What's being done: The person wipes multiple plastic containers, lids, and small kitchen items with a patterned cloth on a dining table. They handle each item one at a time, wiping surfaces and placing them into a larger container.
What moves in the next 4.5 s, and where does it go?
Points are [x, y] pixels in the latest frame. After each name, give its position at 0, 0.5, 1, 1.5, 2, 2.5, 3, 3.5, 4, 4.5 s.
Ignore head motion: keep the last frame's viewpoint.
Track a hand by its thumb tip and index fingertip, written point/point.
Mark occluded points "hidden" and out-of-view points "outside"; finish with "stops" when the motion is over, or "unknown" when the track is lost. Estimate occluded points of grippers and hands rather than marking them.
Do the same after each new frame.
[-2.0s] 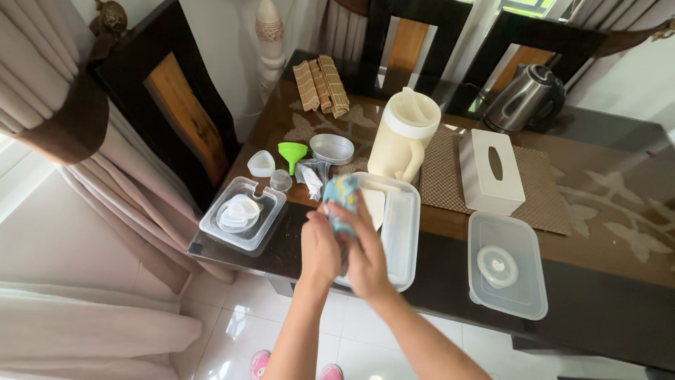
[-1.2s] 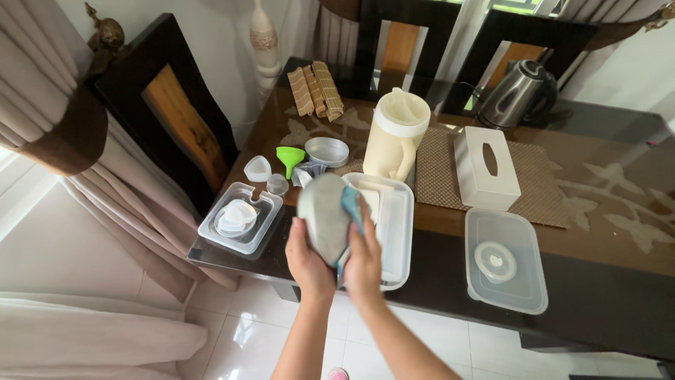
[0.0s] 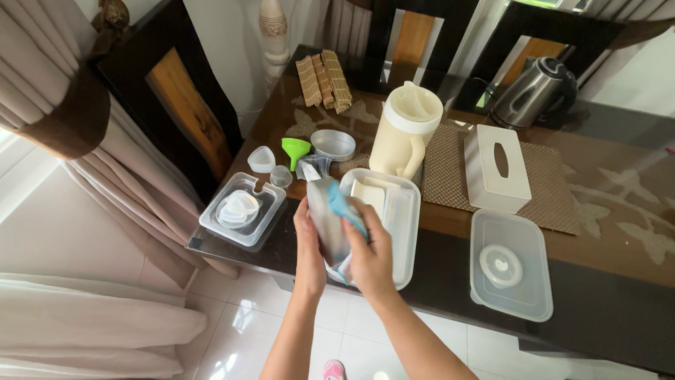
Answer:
blue and white patterned cloth: [345, 209] [321, 235] [354, 213] [353, 189] [357, 264] [345, 205] [294, 262] [391, 216] [449, 231] [434, 251]
oval metal tin: [327, 222] [323, 205] [339, 223] [337, 223] [343, 203] [323, 203] [270, 188] [306, 207] [354, 240] [354, 241]
left hand: [302, 224]/[310, 198] [284, 201]/[311, 192] [315, 194]/[341, 195] [316, 193]/[342, 204] [316, 186]/[333, 213] [307, 191]/[330, 212] [291, 204]/[258, 159] [314, 209]/[287, 181] [366, 259]/[338, 227] [374, 269]/[343, 255]
right hand: [346, 220]/[341, 203] [329, 266]/[319, 236] [367, 245]/[352, 234] [356, 219]/[345, 206] [355, 254]/[335, 244] [344, 207]/[337, 179] [324, 269]/[289, 265] [409, 225]/[402, 193] [467, 236]/[472, 214] [454, 240]/[450, 227]

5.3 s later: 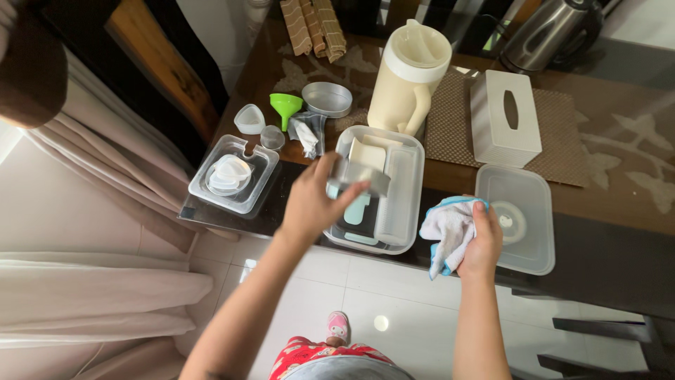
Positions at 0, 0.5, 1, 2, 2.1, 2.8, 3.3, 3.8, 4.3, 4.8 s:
blue and white patterned cloth: [449, 230] [452, 238] [441, 233] [447, 229] [451, 228] [456, 226] [442, 163] [391, 134] [387, 152] [389, 144]
oval metal tin: [359, 177] [353, 210] [353, 211] [355, 200] [363, 169] [384, 154] [374, 154] stops
left hand: [368, 186]/[337, 156] [379, 181]/[345, 167] [364, 212]/[368, 173] [347, 170]/[341, 158] [343, 146]/[334, 140] [358, 146]/[345, 144] [306, 113]/[301, 112] [321, 124]/[324, 131] [334, 129]/[348, 145] [327, 114]/[335, 119]
right hand: [481, 204]/[465, 199] [479, 212]/[470, 209] [464, 207]/[457, 205] [469, 201]/[463, 198] [472, 200]/[466, 196] [480, 199]/[473, 195] [465, 131]/[460, 124] [408, 107]/[405, 101] [403, 129]/[403, 123] [402, 122]/[401, 114]

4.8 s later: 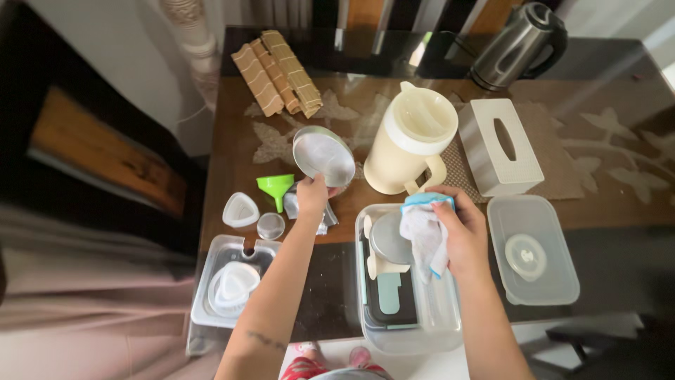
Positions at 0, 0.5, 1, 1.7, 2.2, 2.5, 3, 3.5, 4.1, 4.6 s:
blue and white patterned cloth: [425, 230] [422, 238] [397, 334] [358, 358] [271, 366] [283, 368] [296, 371] [273, 325] [245, 348] [318, 367]
oval metal tin: [324, 157] [343, 228] [378, 318] [351, 332] [264, 336] [241, 330] [237, 297] [214, 319] [233, 326] [247, 342]
left hand: [320, 175]/[328, 177] [332, 252]/[320, 226] [317, 326]/[365, 286] [303, 329]/[348, 302] [206, 329]/[266, 299] [210, 319]/[260, 289] [202, 296]/[237, 260] [161, 299]/[232, 260] [173, 302]/[244, 280] [193, 295]/[241, 275]
right hand: [436, 204]/[431, 193] [427, 210]/[434, 183] [387, 363]/[372, 324] [340, 331]/[333, 306] [259, 372]/[235, 363] [245, 302]/[218, 293] [277, 337]/[254, 331] [275, 306]/[262, 276] outside [311, 321]/[293, 300]

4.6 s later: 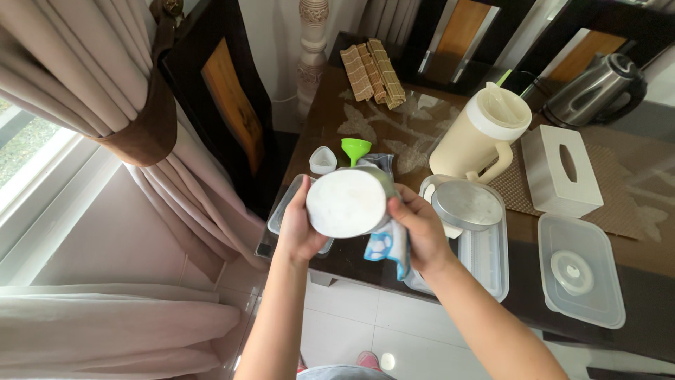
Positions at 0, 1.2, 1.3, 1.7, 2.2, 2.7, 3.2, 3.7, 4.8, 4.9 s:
blue and white patterned cloth: [388, 242] [370, 198] [370, 197] [380, 176] [397, 179] [456, 213] [464, 248] [504, 254] [535, 254] [534, 256]
oval metal tin: [349, 202] [358, 175] [357, 176] [359, 181] [375, 185] [428, 228] [443, 231] [486, 228] [483, 202] [479, 202]
left hand: [306, 179]/[338, 179] [319, 184]/[342, 175] [326, 183]/[345, 179] [370, 205]/[373, 213] [387, 208]/[384, 214] [403, 229]/[413, 241] [411, 223]/[429, 219] [496, 277]/[509, 207] [488, 234]/[505, 183] [482, 233]/[503, 183]
right hand: [394, 201]/[379, 193] [359, 225]/[353, 206] [362, 224]/[354, 204] [388, 198]/[378, 173] [395, 196]/[396, 166] [468, 175]/[453, 173] [499, 199]/[478, 194] [538, 214]/[516, 205] [568, 238]/[550, 231] [567, 239]/[549, 232]

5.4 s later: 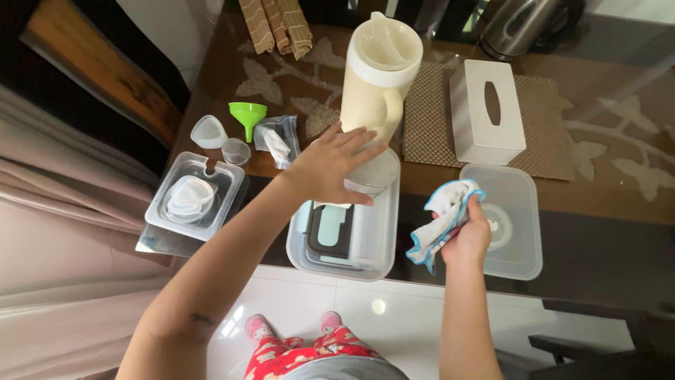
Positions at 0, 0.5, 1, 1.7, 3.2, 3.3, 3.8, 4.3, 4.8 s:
blue and white patterned cloth: [443, 218] [419, 205] [242, 236] [271, 202] [225, 263] [233, 251] [226, 183] [134, 171] [95, 204]
translucent triangular mold lid: [208, 130] [208, 130] [208, 130] [208, 130] [270, 198] [267, 199] [235, 181] [191, 196] [128, 218]
translucent triangular mold base: [209, 134] [209, 134] [209, 134] [209, 134] [268, 201] [264, 202] [253, 214] stops
left hand: [369, 205]/[384, 142] [303, 171]/[288, 107] [149, 188]/[138, 168] [191, 160]/[190, 143] [263, 216]/[267, 204] [268, 217]/[266, 203] [224, 175]/[238, 175] [168, 206]/[187, 202] [142, 225]/[163, 216]
right hand: [477, 196]/[461, 190] [458, 184]/[443, 173] [249, 205]/[256, 192] [242, 216]/[253, 195] [249, 292]/[215, 279] [253, 286]/[222, 267] [229, 218]/[219, 190] [151, 199]/[142, 189] [118, 207]/[115, 204]

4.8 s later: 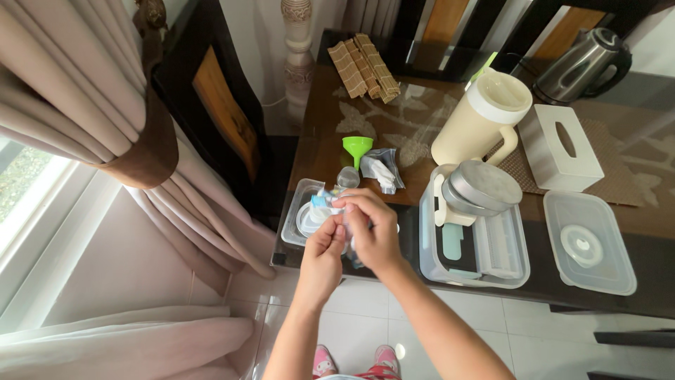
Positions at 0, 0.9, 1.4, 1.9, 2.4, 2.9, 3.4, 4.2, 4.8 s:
blue and white patterned cloth: [329, 203] [376, 227] [368, 208] [380, 225] [418, 204] [481, 232] [511, 254] [546, 247] [523, 241]
translucent triangular mold lid: [340, 216] [363, 210] [351, 202] [368, 201] [411, 200] [467, 214] [498, 239] [460, 255] [461, 260]
left hand: [343, 224]/[358, 217] [367, 229]/[354, 196] [344, 200]/[354, 196] [362, 197]/[373, 188] [389, 194]/[409, 219] [469, 220]/[458, 200] [511, 248]/[492, 222] [461, 265]/[452, 237] [393, 216]/[381, 207]
right hand: [351, 205]/[342, 204] [389, 185]/[374, 183] [354, 236]/[353, 200] [375, 223]/[382, 182] [418, 235]/[408, 198] [469, 214]/[481, 176] [509, 235]/[520, 208] [571, 222]/[564, 208] [543, 217]/[536, 198]

